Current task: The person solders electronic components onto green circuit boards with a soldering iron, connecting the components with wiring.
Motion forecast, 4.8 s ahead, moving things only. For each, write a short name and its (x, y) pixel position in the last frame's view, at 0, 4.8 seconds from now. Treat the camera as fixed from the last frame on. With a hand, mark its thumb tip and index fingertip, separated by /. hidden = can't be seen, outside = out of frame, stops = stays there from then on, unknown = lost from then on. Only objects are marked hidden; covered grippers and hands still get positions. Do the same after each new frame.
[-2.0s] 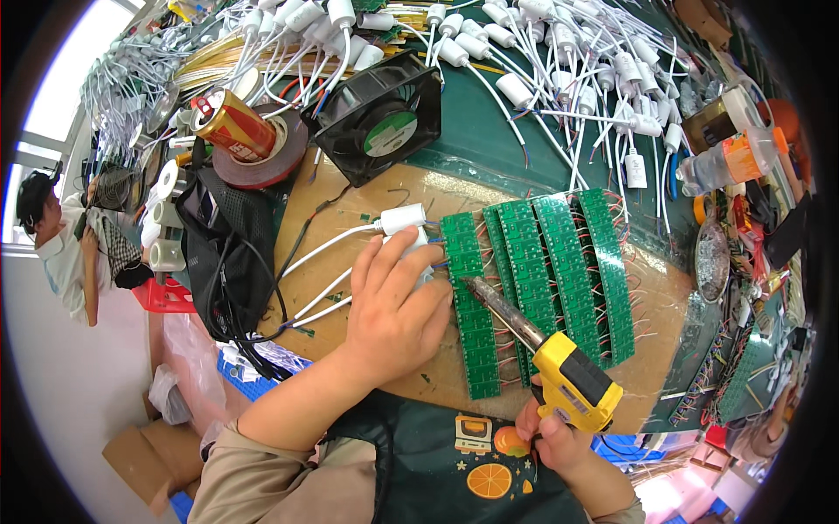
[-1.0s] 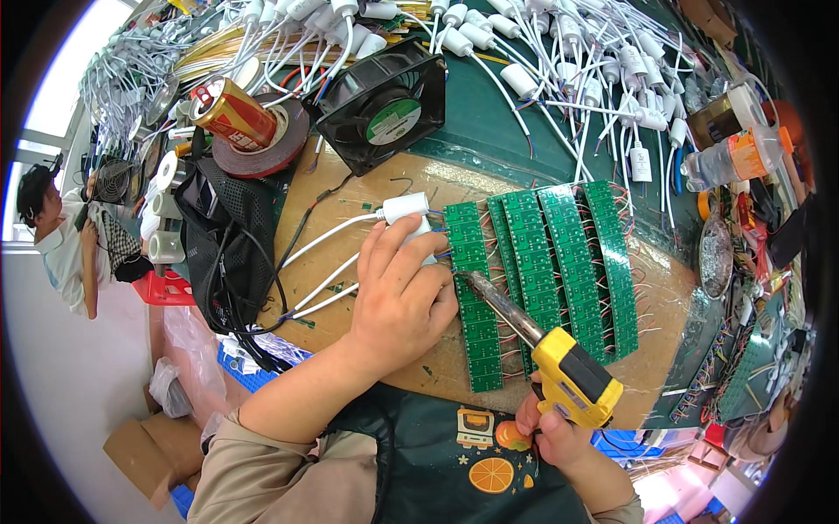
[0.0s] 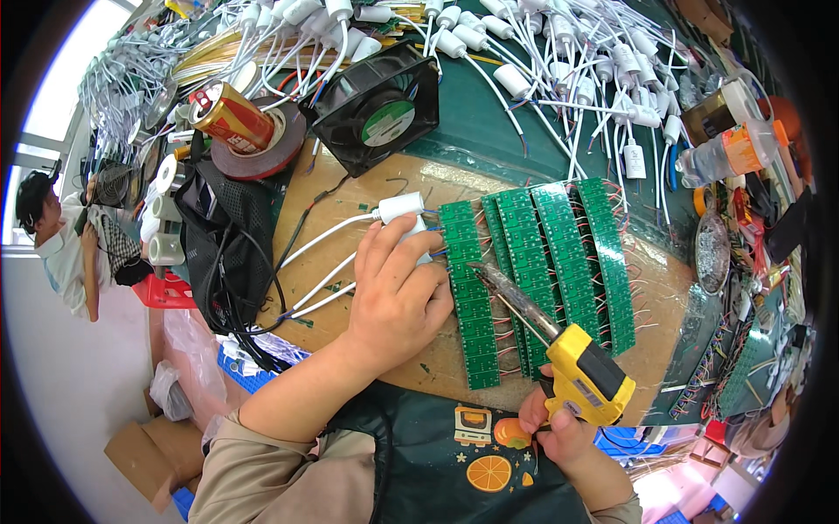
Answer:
yellow soldering gun: (582, 368) (652, 343)
right hand: (552, 417)/(542, 364) (619, 378)/(632, 344)

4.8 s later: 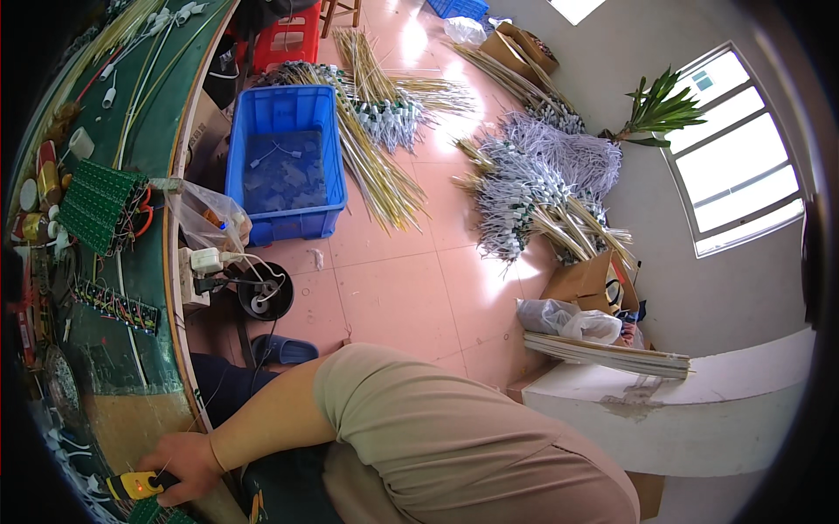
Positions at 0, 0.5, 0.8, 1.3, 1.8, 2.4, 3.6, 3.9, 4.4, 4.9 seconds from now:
yellow soldering gun: (139, 485) (139, 480) (149, 493) (157, 423) (157, 416) (141, 421) (180, 479) (179, 486) (178, 486) (173, 479)
white cylindrical socket with cable: hidden hidden hidden hidden (80, 475) outside outside stops
right hand: (173, 501)/(153, 475) (175, 501)/(148, 469) (180, 510)/(152, 481) (189, 461)/(173, 442) (185, 455)/(163, 425) (170, 456)/(154, 424) (217, 503)/(193, 479) (218, 506)/(220, 493) (213, 502)/(216, 495) (207, 493)/(220, 491)

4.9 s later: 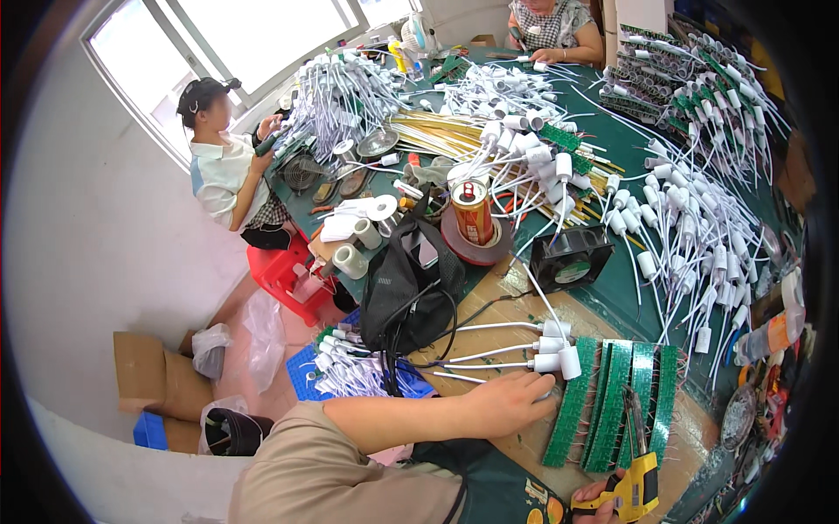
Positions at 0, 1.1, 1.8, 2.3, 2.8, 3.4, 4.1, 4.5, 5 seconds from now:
yellow soldering gun: (638, 485) (641, 483) (640, 482) (639, 484) (632, 494) (597, 495) (599, 488) (598, 485) (606, 480)
left hand: (533, 415)/(548, 401) (536, 411)/(548, 398) (547, 400)/(543, 392) (544, 397)/(541, 391) (548, 401)/(549, 394) (548, 389)/(552, 383) stops
right hand: (608, 502)/(593, 492) (610, 502)/(599, 489) (609, 503)/(597, 491) (604, 506)/(593, 492) (594, 514)/(611, 477) (561, 515)/(559, 511) (563, 510)/(571, 485) (564, 507)/(569, 488) (578, 505)/(582, 473)

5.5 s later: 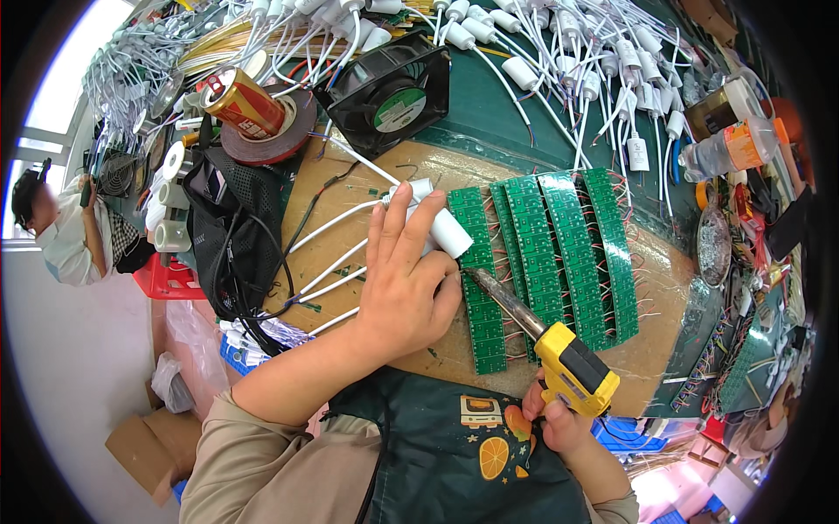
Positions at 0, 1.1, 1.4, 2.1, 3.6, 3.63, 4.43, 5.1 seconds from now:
yellow soldering gun: (572, 364) (586, 371) (605, 379) (622, 369) (634, 375) (635, 376) (606, 393) (574, 385)
white cylindrical socket with cable: hidden hidden hidden hidden (468, 314) (460, 313) (431, 301) hidden
left hand: (446, 273)/(443, 270) (443, 276)/(443, 266) (409, 293)/(412, 269) (538, 124)/(541, 103) (458, 335)/(491, 305) (452, 336)/(484, 306) (428, 327)/(454, 294) (431, 328)/(458, 292)
right hand: (544, 409)/(536, 370) (560, 417)/(548, 355) (574, 420)/(566, 360) (591, 401)/(590, 352) (600, 404)/(600, 347) (600, 405)/(600, 347) (570, 430)/(567, 379) (542, 422)/(539, 421)

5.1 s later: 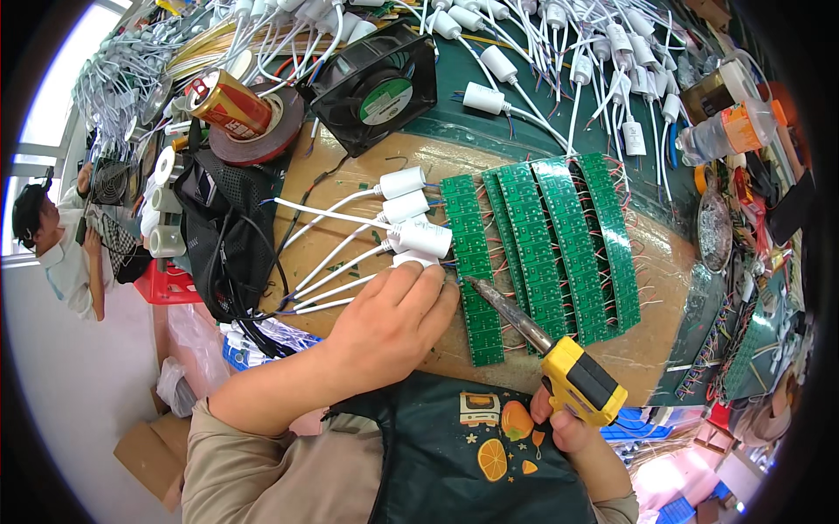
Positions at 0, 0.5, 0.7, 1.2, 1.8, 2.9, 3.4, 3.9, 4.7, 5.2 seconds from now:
yellow soldering gun: (577, 376) (574, 369) (572, 368) (573, 371) (593, 369) (652, 355) (663, 354) (665, 354) (664, 357) (647, 379)
white cylindrical socket with cable: hidden hidden hidden hidden hidden hidden hidden (516, 292) (454, 320) (431, 312)
right hand: (545, 414)/(542, 413) (542, 415)/(539, 375) (542, 413)/(540, 378) (548, 414)/(541, 392) (569, 417)/(556, 363) (627, 388)/(623, 331) (643, 377)/(637, 328) (644, 377)/(638, 328) (642, 387)/(635, 330) (615, 415)/(611, 348)

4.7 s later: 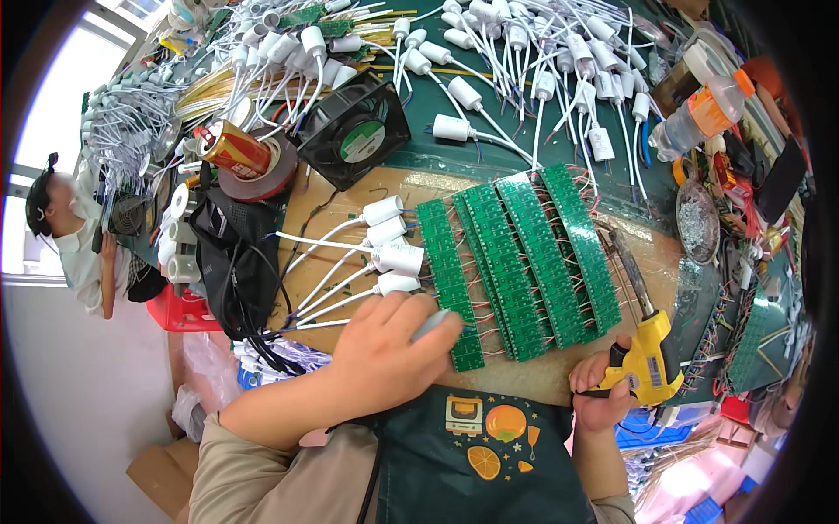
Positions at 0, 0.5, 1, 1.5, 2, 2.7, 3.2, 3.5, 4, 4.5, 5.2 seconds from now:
yellow soldering gun: (650, 354) (631, 376) (577, 394) (567, 388) (565, 383) (573, 382) (572, 383) (569, 387) (566, 387) (593, 382) (643, 362)
white cylindrical socket with cable: (431, 327) (414, 323) hidden hidden hidden hidden hidden hidden hidden hidden (408, 329)
left hand: (434, 343)/(458, 320) (426, 333)/(436, 317) (427, 326)/(427, 314) (426, 325)/(426, 316) (426, 323)/(427, 313) (426, 322)/(428, 311) (430, 324)/(425, 318) (428, 322)/(426, 316) (427, 322)/(425, 317) (430, 321)/(426, 316) (472, 141)/(482, 118)
right hand: (627, 385)/(620, 330) (599, 414)/(594, 349) (537, 431)/(535, 415) (534, 427)/(537, 425) (540, 422)/(537, 422) (552, 426)/(537, 387) (551, 426)/(538, 391) (545, 425)/(540, 428) (539, 429)/(533, 404) (569, 429)/(554, 368) (616, 394)/(613, 339)

